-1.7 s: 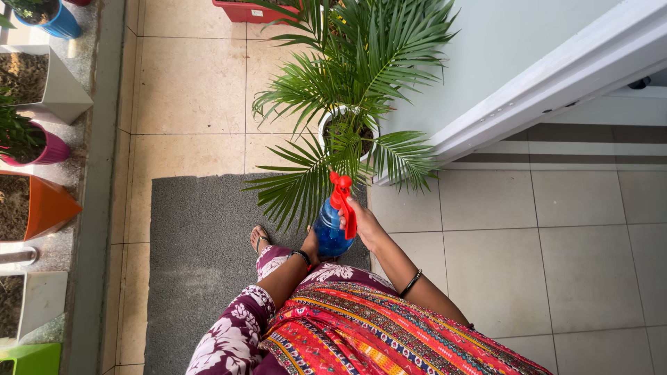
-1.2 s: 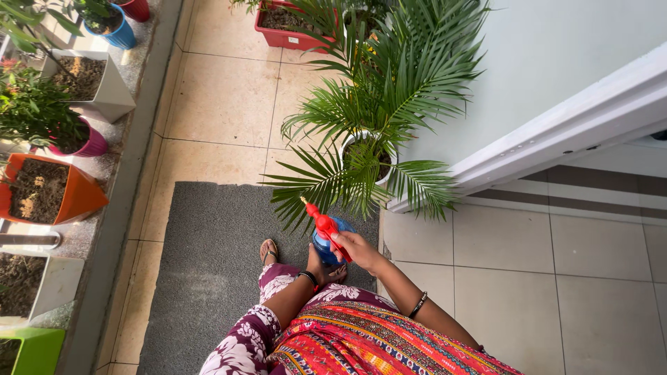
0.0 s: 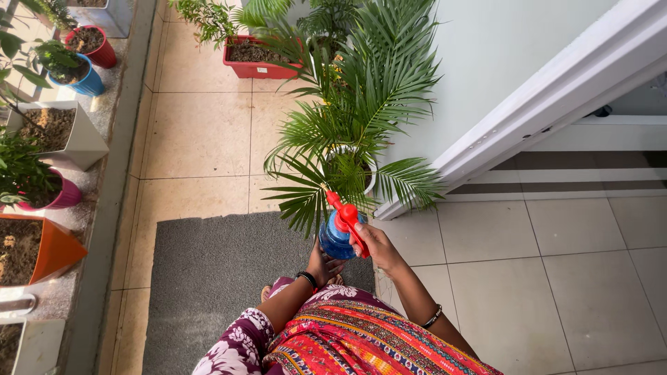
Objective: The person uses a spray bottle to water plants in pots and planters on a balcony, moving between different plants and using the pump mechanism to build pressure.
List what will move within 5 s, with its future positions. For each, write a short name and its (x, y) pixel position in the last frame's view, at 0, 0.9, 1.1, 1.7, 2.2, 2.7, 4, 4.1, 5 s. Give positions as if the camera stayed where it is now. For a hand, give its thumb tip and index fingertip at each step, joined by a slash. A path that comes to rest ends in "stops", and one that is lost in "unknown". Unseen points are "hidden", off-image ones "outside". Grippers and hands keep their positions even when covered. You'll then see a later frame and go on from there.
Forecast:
blue spray bottle with red pump top: (340, 228) (378, 183) (371, 179) (381, 157) (394, 141) (399, 143) (397, 143) (396, 144) (387, 158)
left hand: (316, 235)/(334, 245) (336, 191)/(354, 209) (335, 188)/(355, 198) (346, 176)/(361, 181) (358, 155)/(363, 168) (368, 153)/(372, 167) (366, 153)/(370, 167) (364, 155)/(368, 168) (357, 169)/(371, 178)
right hand: (360, 226)/(354, 243) (402, 186)/(381, 194) (399, 163)/(379, 176) (421, 122)/(405, 137) (436, 111)/(418, 125) (440, 116)/(421, 129) (435, 117)/(419, 128) (435, 117)/(417, 130) (417, 129)/(402, 143)

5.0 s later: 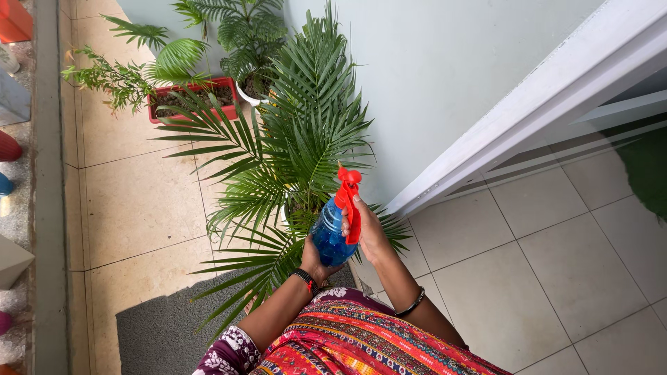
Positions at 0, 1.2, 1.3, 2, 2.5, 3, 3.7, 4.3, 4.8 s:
blue spray bottle with red pump top: (337, 223) (309, 243) (305, 244) (285, 217) (281, 206) (312, 193) (338, 200) (344, 208) (348, 211)
left hand: (310, 234)/(329, 236) (290, 263)/(315, 256) (288, 265)/(312, 258) (277, 245)/(291, 242) (272, 235)/(283, 233) (292, 223)/(295, 219) (317, 224)/(319, 222) (317, 223)/(322, 227) (318, 222)/(324, 226)
right hand: (358, 198)/(346, 214) (310, 218)/(306, 237) (303, 220)/(302, 239) (286, 196)/(285, 217) (285, 184)/(283, 208) (332, 170)/(318, 190) (361, 182)/(348, 199) (372, 193)/(355, 211) (380, 197)/(362, 212)

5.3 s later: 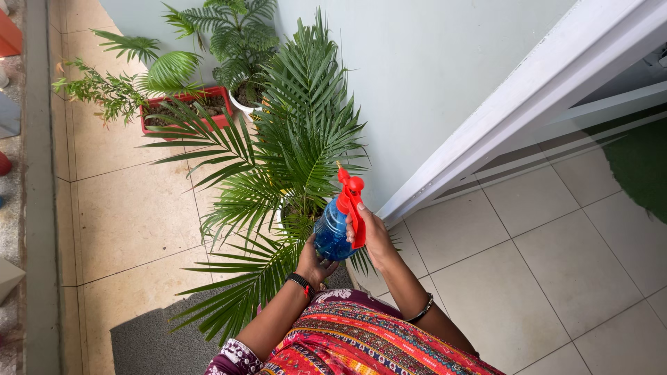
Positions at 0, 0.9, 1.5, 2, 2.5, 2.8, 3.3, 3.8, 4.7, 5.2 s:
blue spray bottle with red pump top: (338, 221) (338, 219) (330, 217) (327, 217) (325, 219) (325, 219) (317, 222) (294, 220) (263, 194) (264, 154)
left hand: (313, 235)/(323, 239) (313, 235)/(320, 239) (307, 232)/(314, 236) (304, 234)/(315, 236) (303, 236)/(313, 238) (301, 236)/(312, 238) (294, 240)/(305, 241) (273, 243)/(283, 243) (238, 216)/(250, 221) (241, 175)/(257, 188)
right hand: (362, 205)/(349, 222) (364, 199)/(349, 216) (354, 198)/(342, 214) (348, 200)/(338, 218) (345, 203)/(335, 221) (348, 203)/(335, 221) (341, 203)/(328, 222) (309, 194)/(299, 213) (274, 161)/(265, 179) (279, 123)/(264, 140)

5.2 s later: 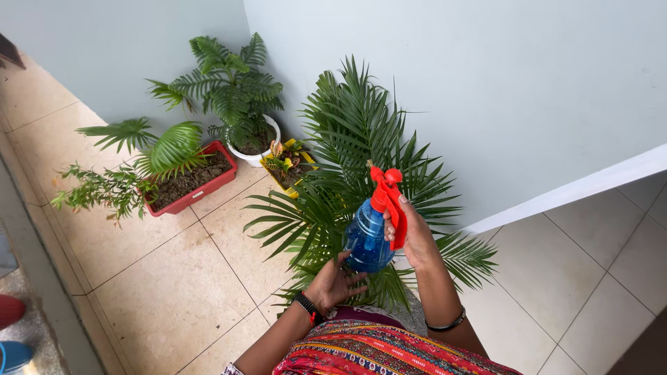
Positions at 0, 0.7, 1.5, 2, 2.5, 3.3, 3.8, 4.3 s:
blue spray bottle with red pump top: (373, 225) (354, 193) (269, 175) (292, 171) (298, 150) (320, 163) (327, 172) (326, 185)
left hand: (347, 250)/(356, 254) (316, 215)/(335, 223) (254, 170)/(290, 186) (269, 167)/(300, 176) (272, 141)/(300, 148) (295, 150)/(316, 163) (305, 160)/(326, 177) (302, 172)/(325, 192)
right hand: (404, 199)/(388, 218) (387, 191)/(361, 205) (252, 176)/(277, 142) (309, 162)/(319, 140) (354, 162)/(369, 143) (363, 162)/(379, 145) (376, 166)/(391, 150) (354, 189)/(382, 175)

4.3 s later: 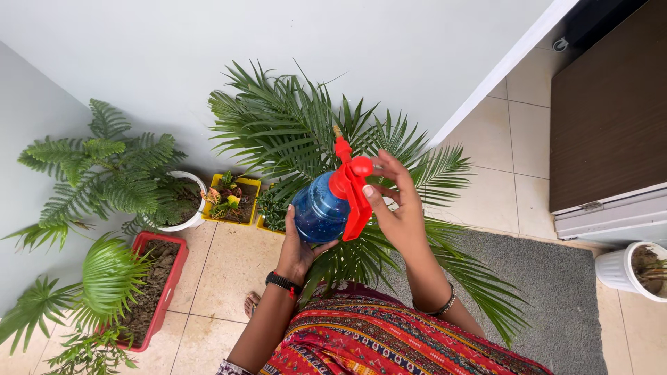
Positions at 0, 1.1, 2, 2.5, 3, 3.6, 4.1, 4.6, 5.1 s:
blue spray bottle with red pump top: (327, 203) (325, 229) (323, 229) (321, 229) (322, 221) (315, 204) (313, 202) (326, 199) (324, 201)
left hand: (288, 206)/(317, 206) (300, 245)/(328, 248) (299, 248)/(325, 249) (298, 245)/(321, 249) (291, 241)/(312, 242) (287, 240)/(302, 235) (287, 237)/(298, 232) (298, 232)/(305, 232) (297, 235)/(303, 234)
right hand: (371, 192)/(383, 161) (341, 187)/(337, 216) (329, 194)/(330, 218) (331, 194)/(329, 219) (343, 192)/(337, 215) (341, 160)/(334, 190) (345, 162)/(333, 192) (363, 161)/(349, 190) (358, 170)/(347, 194)

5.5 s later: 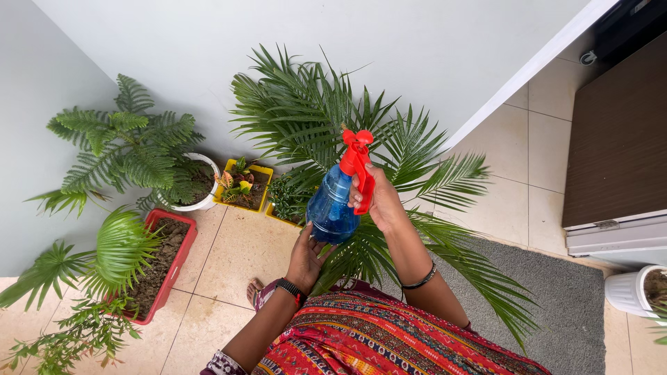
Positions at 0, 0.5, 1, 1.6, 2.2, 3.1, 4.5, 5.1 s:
blue spray bottle with red pump top: (338, 194) (336, 197) (335, 200) (337, 200) (329, 205) (323, 192) (293, 186) (228, 183)
left hand: (310, 224)/(317, 223) (308, 225)/(314, 225) (308, 226)/(314, 226) (309, 226)/(317, 227) (301, 229)/(315, 232) (297, 217)/(307, 221) (269, 210)/(283, 211) (206, 204)/(222, 209)
right hand: (369, 163)/(359, 184) (365, 168)/(356, 191) (369, 164)/(353, 194) (364, 171)/(354, 192) (351, 172)/(343, 199) (354, 157)/(339, 186) (317, 157)/(307, 177) (254, 150)/(239, 171)

